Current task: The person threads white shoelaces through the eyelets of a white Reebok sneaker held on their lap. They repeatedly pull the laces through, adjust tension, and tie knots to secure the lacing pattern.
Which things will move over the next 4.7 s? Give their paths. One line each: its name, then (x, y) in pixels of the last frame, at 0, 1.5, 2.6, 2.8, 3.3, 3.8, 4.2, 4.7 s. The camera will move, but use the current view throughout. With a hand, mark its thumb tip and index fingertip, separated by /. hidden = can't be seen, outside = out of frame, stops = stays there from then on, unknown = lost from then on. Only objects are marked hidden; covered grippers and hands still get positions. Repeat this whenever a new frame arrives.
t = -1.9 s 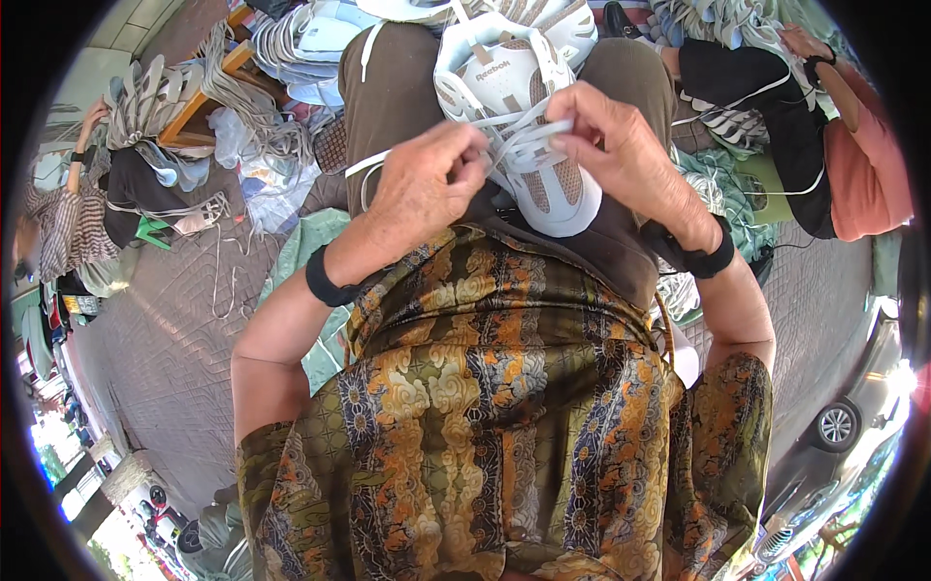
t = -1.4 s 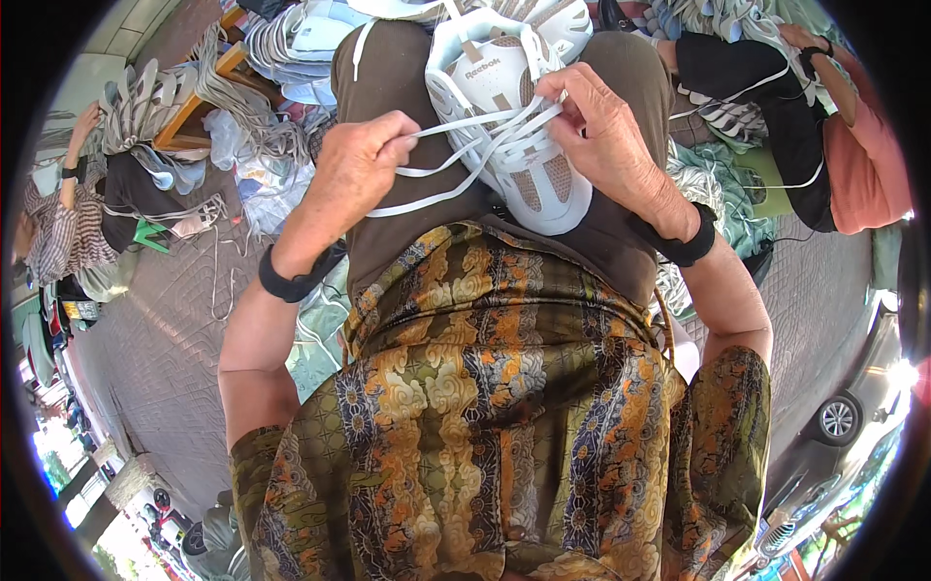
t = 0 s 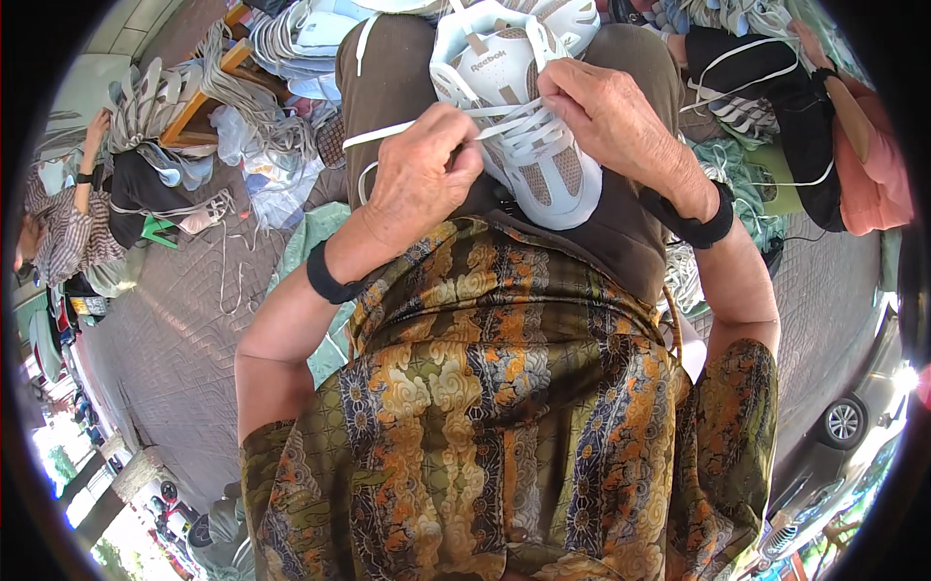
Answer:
left hand: (472, 144)/(469, 139) (475, 145)/(489, 115) (439, 146)/(443, 131) (401, 123)/(413, 104) (323, 176)/(326, 164) (293, 213)/(293, 216) (266, 242)/(265, 241) (251, 276)/(250, 272)

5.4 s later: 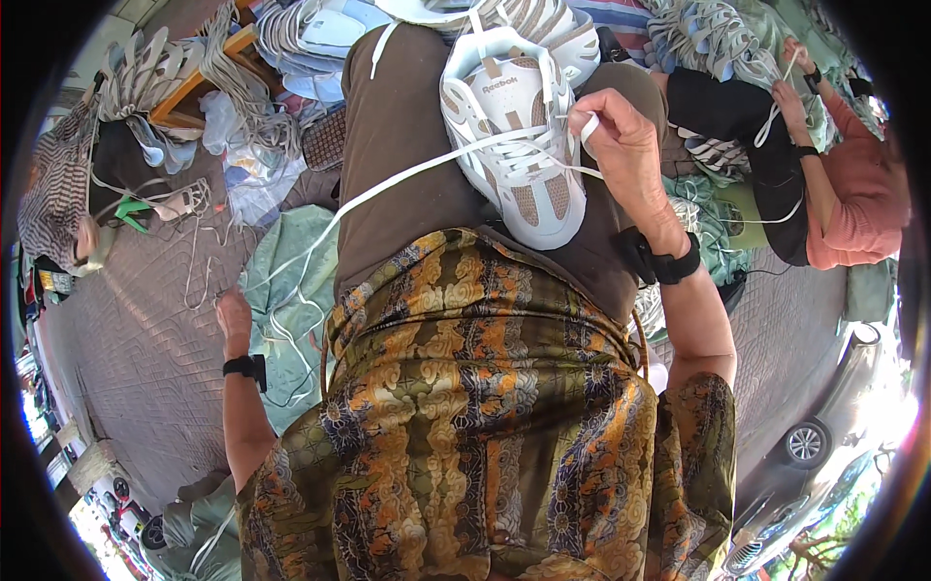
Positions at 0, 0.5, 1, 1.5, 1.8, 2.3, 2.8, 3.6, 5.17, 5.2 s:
white Reebok sneaker: (516, 134) (518, 136) (523, 137) (530, 136) (534, 136) (534, 136) (530, 136) (529, 139) (509, 124) (504, 120)
white shoelace: (521, 150) (523, 151) (521, 153) (525, 153) (527, 151) (526, 152) (529, 154) (528, 152) (534, 135) (525, 136)
left hand: (239, 291)/(239, 290) (276, 210)/(281, 201) (423, 150)/(427, 136) (459, 156)/(463, 139) (474, 144)/(475, 124) (474, 153)/(483, 128) (487, 156)/(503, 127) (494, 133)/(513, 100) (563, 367)/(589, 351) (569, 391)/(598, 376)
right hand: (576, 121)/(573, 118) (581, 126)/(576, 117) (581, 118)/(569, 112) (581, 118)/(572, 111) (581, 120)/(571, 110) (574, 117)/(570, 109) (582, 121)/(570, 111) (560, 110)/(541, 89) (370, 210)/(363, 195) (335, 232)/(331, 215)

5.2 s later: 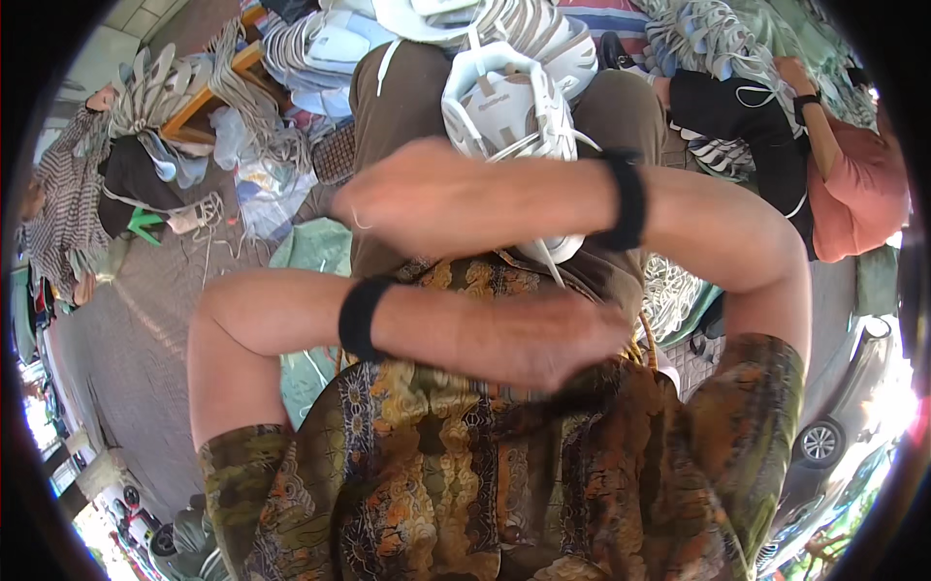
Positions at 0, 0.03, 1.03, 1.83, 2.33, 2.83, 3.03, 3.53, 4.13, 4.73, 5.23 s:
white Reebok sneaker: (514, 134) (509, 130) (527, 147) (525, 147) (519, 148) (512, 148) (512, 150) (511, 151) (518, 145) stops
white shoelace: (535, 145) (527, 148) (528, 159) (530, 159) (523, 160) (513, 160) (512, 160) (510, 159) (524, 158) (530, 150) (529, 150)
left hand: (572, 370)/(596, 352) (578, 393)/(605, 376) (496, 110)/(497, 88) (493, 125)/(497, 122) (327, 161)/(338, 182) (249, 218)/(259, 229) (243, 225)/(252, 235) (248, 225)/(251, 226) (498, 161)/(496, 145) (498, 170)/(493, 165) (485, 183)/(495, 154)
right hand: (381, 223)/(374, 208) (348, 244)/(344, 228) (595, 213)/(595, 211) (596, 165)/(589, 172) (623, 130)/(609, 139) (557, 129)/(545, 133) (552, 125)/(537, 124) (558, 133)/(547, 126) (547, 127)/(546, 119) (671, 101)/(672, 100) (787, 97)/(791, 93)

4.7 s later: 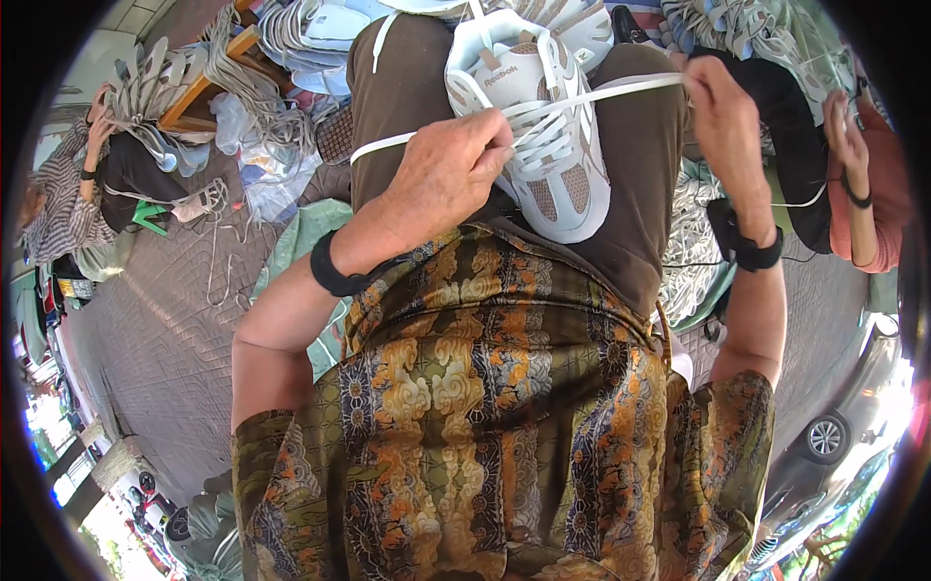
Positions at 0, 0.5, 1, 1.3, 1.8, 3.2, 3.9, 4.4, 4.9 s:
left hand: (504, 149)/(498, 143) (491, 163)/(501, 132) (483, 136)/(502, 110) (463, 135)/(468, 109) (386, 152)/(388, 144) (519, 126)/(517, 112) (501, 66)/(498, 47) (539, 59)/(534, 52) (536, 57)/(532, 56)
right hand: (691, 78)/(692, 77) (812, 83)/(815, 79) unknown

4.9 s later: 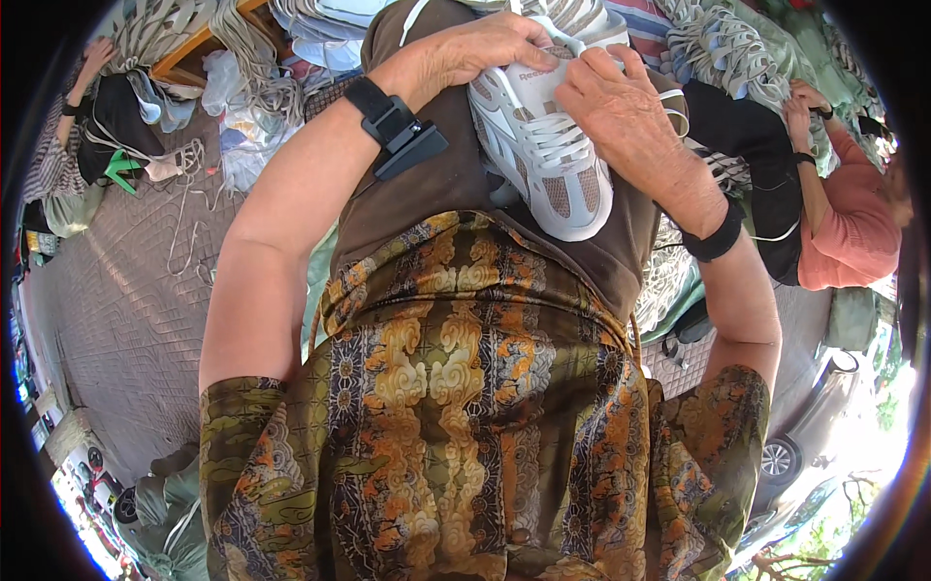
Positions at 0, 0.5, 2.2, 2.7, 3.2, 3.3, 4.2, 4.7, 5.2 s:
white shoelace: (556, 139) (558, 142) (568, 114) (554, 131) (560, 132) (560, 133) (530, 137) (543, 137) (551, 135)
left hand: (561, 65)/(555, 64) (558, 68)/(552, 69) (501, 92)/(488, 95) (509, 148)/(496, 140) (529, 126)/(521, 117) (525, 124)/(517, 119) (239, 240)/(235, 240) (300, 186)/(299, 173) (478, 139)/(486, 110)
right hand: (587, 111)/(577, 101) (581, 115)/(575, 101) (525, 200)/(511, 181) (607, 100)/(603, 81) (604, 97)/(602, 82) (611, 92)/(609, 77) (567, 119)/(567, 107) (620, 132)/(613, 116) (605, 125)/(602, 112)

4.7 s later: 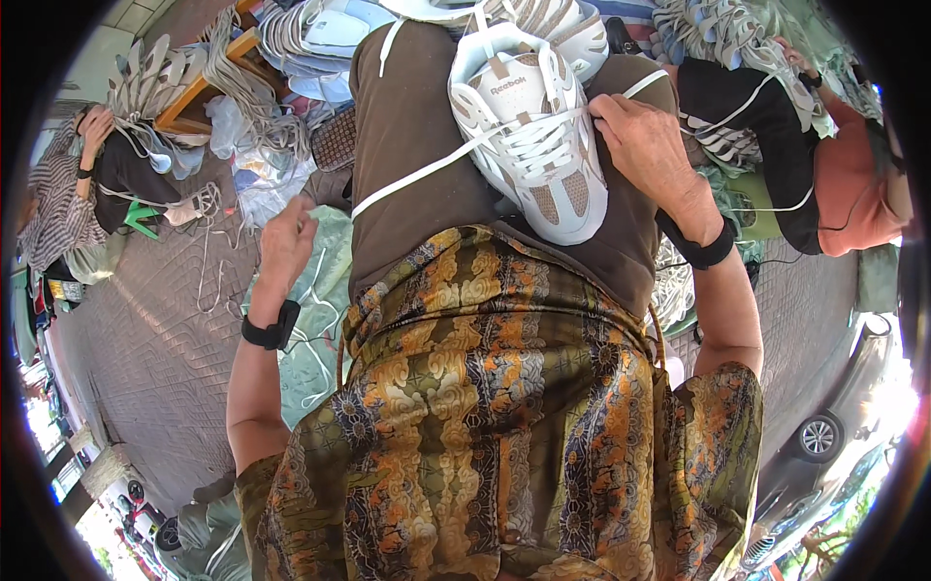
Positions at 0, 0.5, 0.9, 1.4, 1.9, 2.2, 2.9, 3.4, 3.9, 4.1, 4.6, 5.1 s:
white shoelace: (534, 141) (536, 139) (533, 145) (541, 140) (557, 137) (560, 133) (562, 135) (558, 138) (554, 139) (543, 138) (540, 137) (533, 139)
left hand: (312, 222)/(309, 209) (466, 155)/(468, 126) (466, 138)/(464, 143) (481, 130)/(491, 110) (508, 128)/(521, 106) (513, 126)/(526, 101) (517, 125)/(531, 99) (461, 144)/(472, 137) (447, 148)/(462, 130) (409, 86)/(435, 68) (394, 126)/(406, 116) (322, 178)/(326, 176)
right hand: (609, 122)/(598, 107) (590, 119)/(584, 106) (590, 148)/(590, 136) (585, 105)/(559, 93) (605, 112)/(583, 109) (599, 101)/(588, 98) (590, 109)/(600, 115) (577, 110)/(587, 113) (575, 114)/(589, 117) (562, 114)/(581, 116) (558, 115)/(568, 120) (565, 129)/(569, 115)

